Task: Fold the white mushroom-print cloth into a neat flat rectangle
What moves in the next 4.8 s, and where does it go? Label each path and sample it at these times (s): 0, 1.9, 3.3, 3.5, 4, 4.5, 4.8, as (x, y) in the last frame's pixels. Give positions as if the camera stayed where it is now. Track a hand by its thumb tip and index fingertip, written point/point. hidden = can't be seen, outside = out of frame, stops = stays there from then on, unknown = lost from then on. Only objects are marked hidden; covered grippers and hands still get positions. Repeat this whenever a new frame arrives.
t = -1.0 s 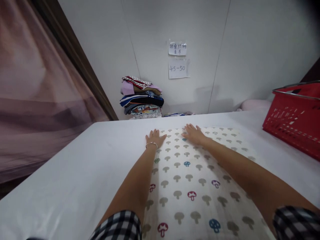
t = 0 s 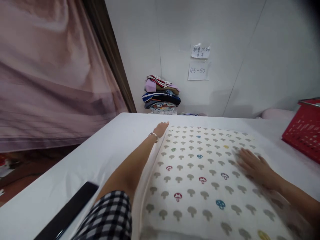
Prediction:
left hand: (168, 125)/(167, 123) (146, 238)/(152, 222) outside/(208, 228) outside/(227, 230) (221, 234)/(229, 228) (219, 225)/(225, 222) (220, 228)/(226, 225)
right hand: (240, 164)/(236, 153) outside outside/(275, 238) outside/(257, 232) outside/(254, 234) outside/(251, 229) outside/(249, 237)

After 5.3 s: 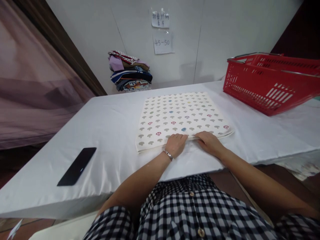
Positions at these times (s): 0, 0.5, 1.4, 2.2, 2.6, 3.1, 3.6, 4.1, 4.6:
right hand: (199, 140)/(194, 138) (197, 134)/(195, 135) (195, 137)/(193, 138) (195, 135)/(197, 139) (202, 130)/(203, 135) (197, 134)/(199, 139) (208, 126)/(211, 134) (195, 135)/(196, 139) (206, 128)/(205, 130)

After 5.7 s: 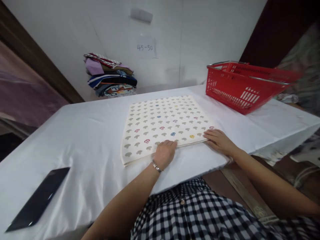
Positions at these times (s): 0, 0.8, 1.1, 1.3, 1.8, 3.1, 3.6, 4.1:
white mushroom-print cloth: (166, 121) (167, 120) (166, 120) (166, 120) (168, 118) (169, 120) (173, 113) (170, 116)
left hand: (173, 147)/(176, 146) (171, 146)/(175, 142) (171, 145)/(175, 139) (170, 145)/(175, 140) (162, 149)/(169, 143) (113, 173)/(122, 166) (116, 106)/(117, 108) (130, 105)/(130, 105)
right hand: (208, 141)/(203, 137) (216, 137)/(207, 133) (212, 136)/(204, 132) (212, 135)/(205, 132) (216, 136)/(208, 133) unknown

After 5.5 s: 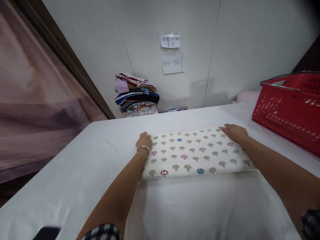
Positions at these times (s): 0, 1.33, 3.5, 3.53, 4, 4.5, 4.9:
white mushroom-print cloth: (194, 151) (192, 149) (208, 163) (208, 164) (210, 177) (208, 176) (204, 177)
left hand: (148, 136)/(148, 134) (164, 139)/(159, 133) (148, 196)/(145, 196) (146, 199)/(143, 200) (155, 209)/(152, 208) (154, 208)/(153, 210) (147, 211)/(146, 215)
right hand: (221, 127)/(224, 129) (195, 135)/(194, 128) (269, 168)/(254, 156) (269, 171)/(253, 158) (164, 194)/(167, 194) (149, 185)/(155, 190) (144, 186)/(150, 192)

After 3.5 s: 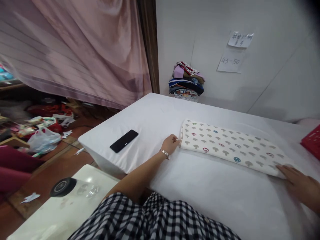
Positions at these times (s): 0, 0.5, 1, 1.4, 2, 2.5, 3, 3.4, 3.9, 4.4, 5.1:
white mushroom-print cloth: (229, 145) (230, 145) (228, 145) (225, 144) (225, 143) (224, 144) (223, 143) (223, 144) (224, 144) (222, 144) (222, 142)
left hand: (180, 141)/(178, 141) (183, 148)/(181, 147) (183, 147)/(182, 148) (179, 146)/(178, 147) (179, 147)/(179, 148) (181, 146)/(180, 142) (181, 147)/(181, 140) stops
right hand: (284, 177)/(275, 165) (195, 140)/(195, 143) (183, 136)/(185, 141) (180, 135)/(183, 140) (180, 134)/(184, 139) (182, 127)/(184, 130) (183, 122)/(185, 127) (180, 126)/(185, 129) (186, 124)/(187, 123) (188, 120)/(188, 122) (189, 120)/(187, 120)

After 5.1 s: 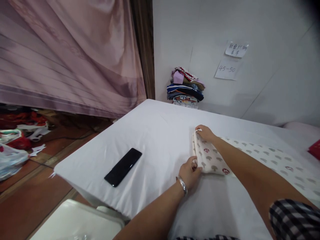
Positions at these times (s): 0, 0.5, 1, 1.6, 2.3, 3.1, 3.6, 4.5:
white mushroom-print cloth: (246, 160) (249, 160) (247, 158) (250, 160) (247, 159) (247, 160) (241, 157) (241, 166)
left hand: (200, 169)/(198, 158) (200, 169)/(199, 159) (200, 170)/(198, 158) (202, 170)/(198, 159) (200, 168)/(197, 159) (198, 163)/(194, 156) (203, 161)/(192, 152) (189, 156)/(181, 151)
right hand: (198, 131)/(195, 131) (200, 133)/(197, 132) (198, 133)/(194, 132) (201, 129)/(197, 126) (196, 134)/(193, 132) (256, 170)/(250, 167) outside outside

